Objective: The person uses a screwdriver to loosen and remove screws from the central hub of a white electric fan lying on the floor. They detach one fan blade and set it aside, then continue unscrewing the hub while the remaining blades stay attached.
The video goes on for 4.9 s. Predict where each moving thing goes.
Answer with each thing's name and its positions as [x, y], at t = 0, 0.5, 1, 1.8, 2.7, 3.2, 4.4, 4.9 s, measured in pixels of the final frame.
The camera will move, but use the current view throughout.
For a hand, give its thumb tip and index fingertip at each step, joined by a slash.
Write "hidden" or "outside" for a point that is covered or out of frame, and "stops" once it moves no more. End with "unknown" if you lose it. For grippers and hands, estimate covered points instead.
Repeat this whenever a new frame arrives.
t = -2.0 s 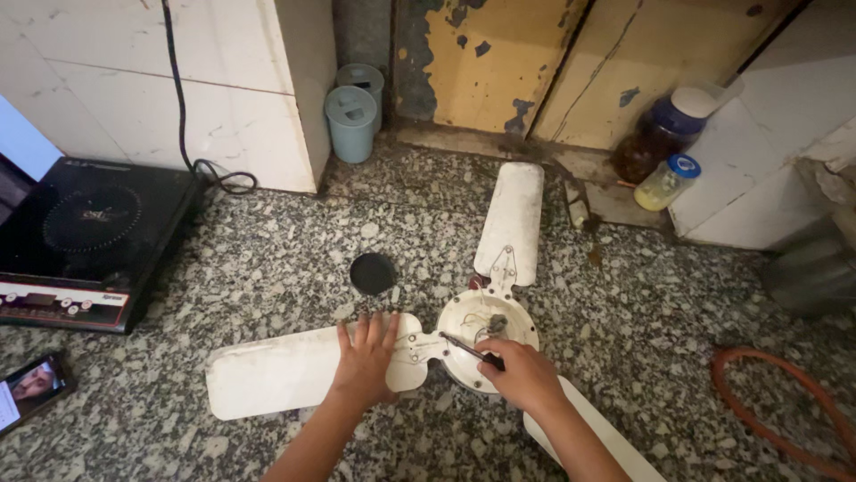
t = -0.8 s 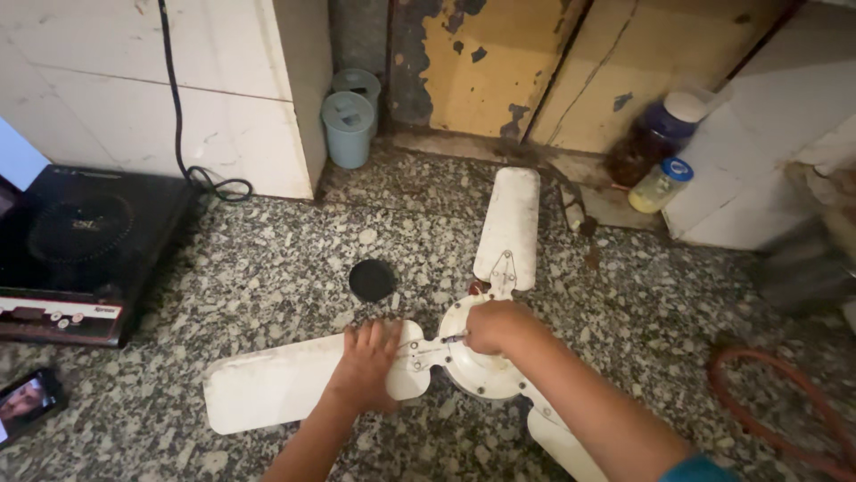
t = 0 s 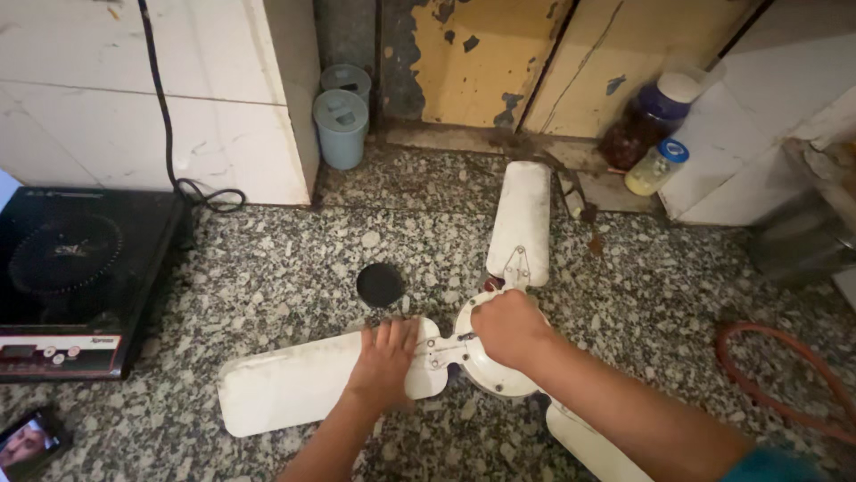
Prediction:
right hand: [492, 330]/[493, 331] [478, 338]/[477, 334] [503, 343]/[506, 331] [495, 345]/[501, 335] [495, 347]/[499, 337] [488, 336]/[498, 329] [488, 329]/[497, 326] [494, 331]/[491, 318]

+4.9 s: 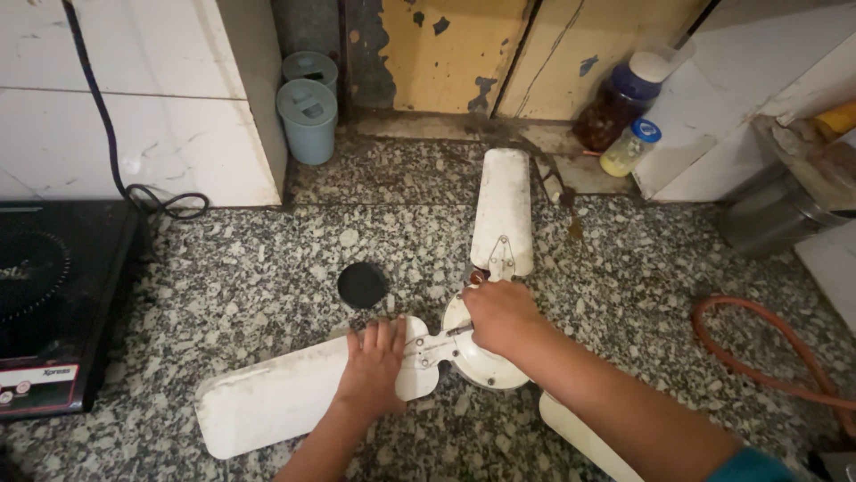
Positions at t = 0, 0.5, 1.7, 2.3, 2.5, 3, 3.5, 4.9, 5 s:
left hand: [401, 413]/[397, 316] [401, 410]/[397, 315] [410, 420]/[397, 326] [409, 423]/[395, 326] [406, 425]/[395, 328] [406, 421]/[396, 325] [446, 385]/[428, 315] [450, 344]/[449, 339] [448, 344]/[448, 338]
right hand: [482, 324]/[478, 311] [469, 323]/[487, 318] [482, 322]/[492, 314] [471, 332]/[488, 319] [491, 322]/[484, 314] [468, 330]/[491, 325] [481, 337]/[487, 317] [500, 321]/[484, 308] [504, 326]/[492, 312]

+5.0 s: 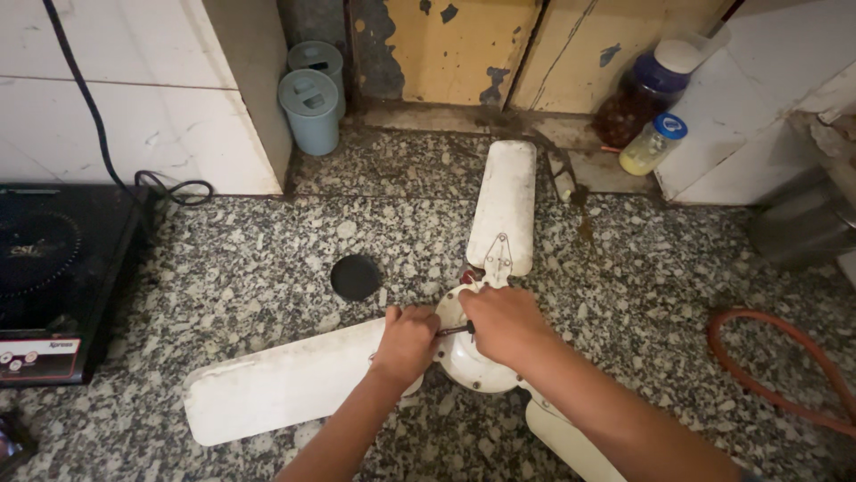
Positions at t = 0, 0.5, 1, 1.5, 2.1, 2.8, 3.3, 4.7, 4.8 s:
black-handled screwdriver: [457, 329] [483, 311] [482, 343] [473, 354] [457, 357] [453, 354] [449, 354] stops
left hand: [434, 340]/[435, 334] [374, 286]/[376, 280] [415, 393]/[408, 309] [405, 405]/[401, 318] [402, 408]/[401, 318] [404, 405]/[402, 317] [403, 406]/[401, 318] [396, 403]/[403, 317] [396, 401]/[403, 317]
right hand: [486, 326]/[475, 311] [490, 324]/[500, 303] [495, 358]/[498, 342] [487, 365]/[485, 358] [477, 363]/[479, 364] [471, 352]/[473, 354] [463, 353]/[477, 348] [472, 350]/[474, 351] [479, 350]/[482, 353]

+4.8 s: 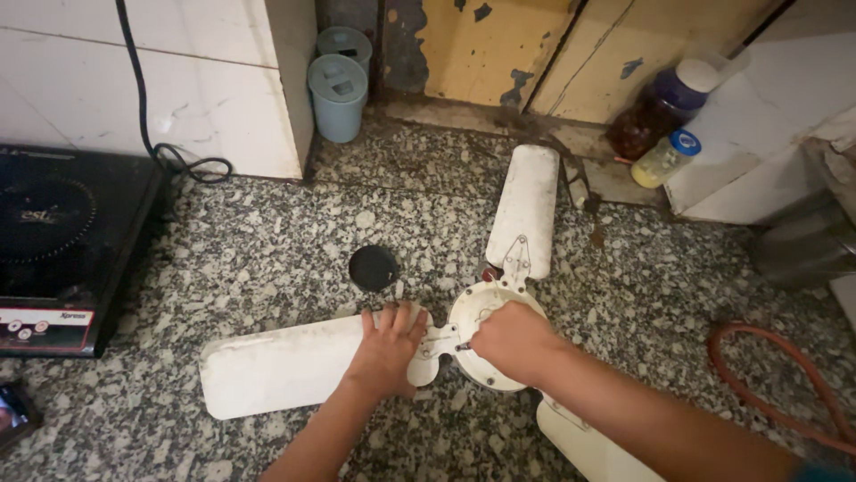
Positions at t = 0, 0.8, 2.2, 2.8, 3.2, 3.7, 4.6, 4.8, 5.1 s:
left hand: [409, 394]/[420, 311] [408, 395]/[420, 308] [405, 393]/[419, 307] [408, 391]/[419, 305] [411, 393]/[420, 306] [413, 394]/[422, 309] [437, 388]/[435, 311] [450, 360]/[457, 326] [453, 355]/[465, 340]
right hand: [497, 347]/[499, 350] [488, 352]/[487, 348] [488, 354]/[496, 334] [487, 341]/[499, 337] [486, 341]/[500, 337] [488, 353]/[498, 330] [485, 346]/[501, 338] [492, 354]/[498, 335] [500, 345]/[493, 321]

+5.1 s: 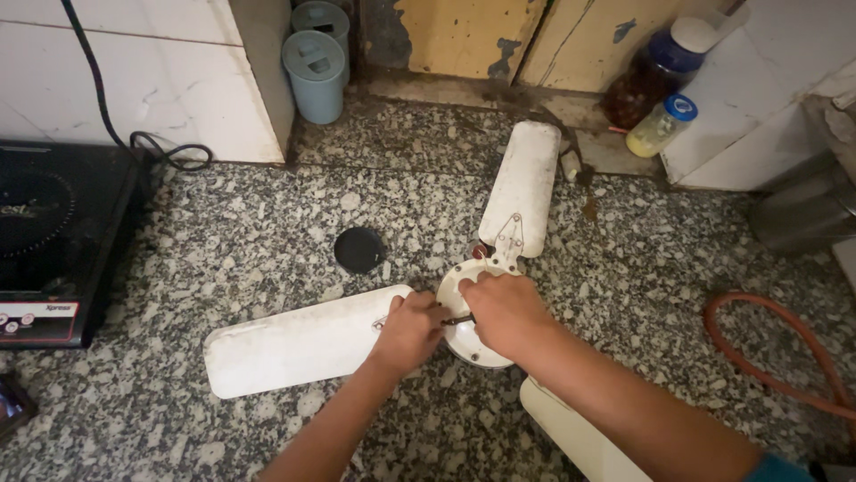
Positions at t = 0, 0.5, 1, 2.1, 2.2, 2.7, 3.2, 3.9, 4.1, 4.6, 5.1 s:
black-handled screwdriver: [460, 319] [460, 297] [456, 295] [451, 307] [459, 301] [451, 306] [448, 315] [453, 300] [453, 306] [460, 315] [479, 309]
left hand: [438, 333]/[449, 318] [459, 324]/[453, 315] [452, 324]/[451, 312] [459, 327]/[460, 309] [454, 328]/[451, 313] [453, 323]/[453, 302] [457, 328]/[454, 312] [454, 324]/[458, 301] [458, 323]/[455, 310] [437, 330]/[442, 316] [439, 323]/[436, 325]
right hand: [481, 322]/[474, 298] [444, 316]/[467, 294] [449, 308]/[466, 293] [458, 311]/[453, 301] [454, 314]/[470, 293] [455, 317]/[450, 296] [461, 320]/[455, 311] [448, 317]/[459, 293] [456, 311]/[454, 296] [478, 308]/[482, 305] [501, 304]/[505, 301]

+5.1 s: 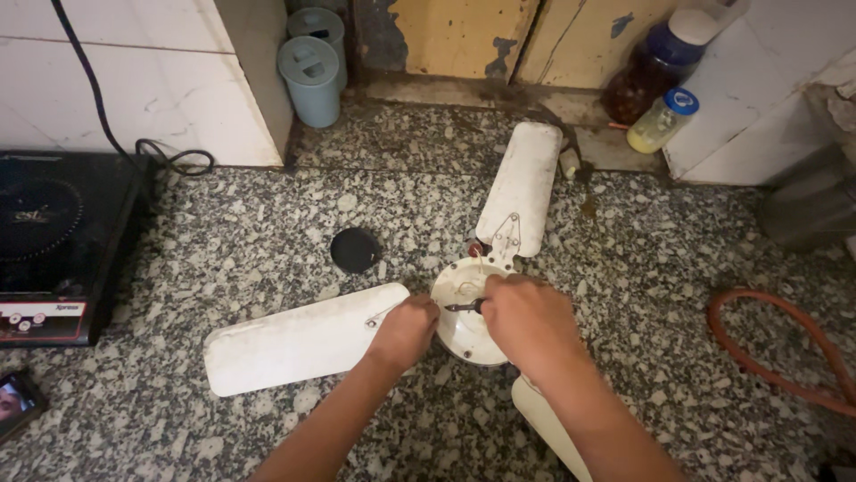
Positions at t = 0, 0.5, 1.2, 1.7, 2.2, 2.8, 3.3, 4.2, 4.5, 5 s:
black-handled screwdriver: [468, 307] [484, 304] [488, 306] [491, 308] [490, 307] [489, 311] [489, 310] [488, 321] [485, 315] [476, 308]
left hand: [434, 321]/[431, 323] [426, 326]/[431, 324] [423, 327]/[432, 309] [439, 323]/[431, 309] [429, 321]/[434, 313] [441, 309]/[431, 305] [423, 337]/[437, 307] [438, 312]/[422, 308] [386, 365]/[402, 385] [349, 345]/[353, 341]
right hand: [489, 301]/[495, 298] [512, 300]/[511, 297] [516, 302]/[517, 300] [520, 299]/[520, 301] [518, 299]/[519, 301] [518, 302]/[519, 304] [519, 299]/[518, 303] [514, 302]/[520, 309] [512, 313]/[510, 328] [487, 320]/[481, 309]

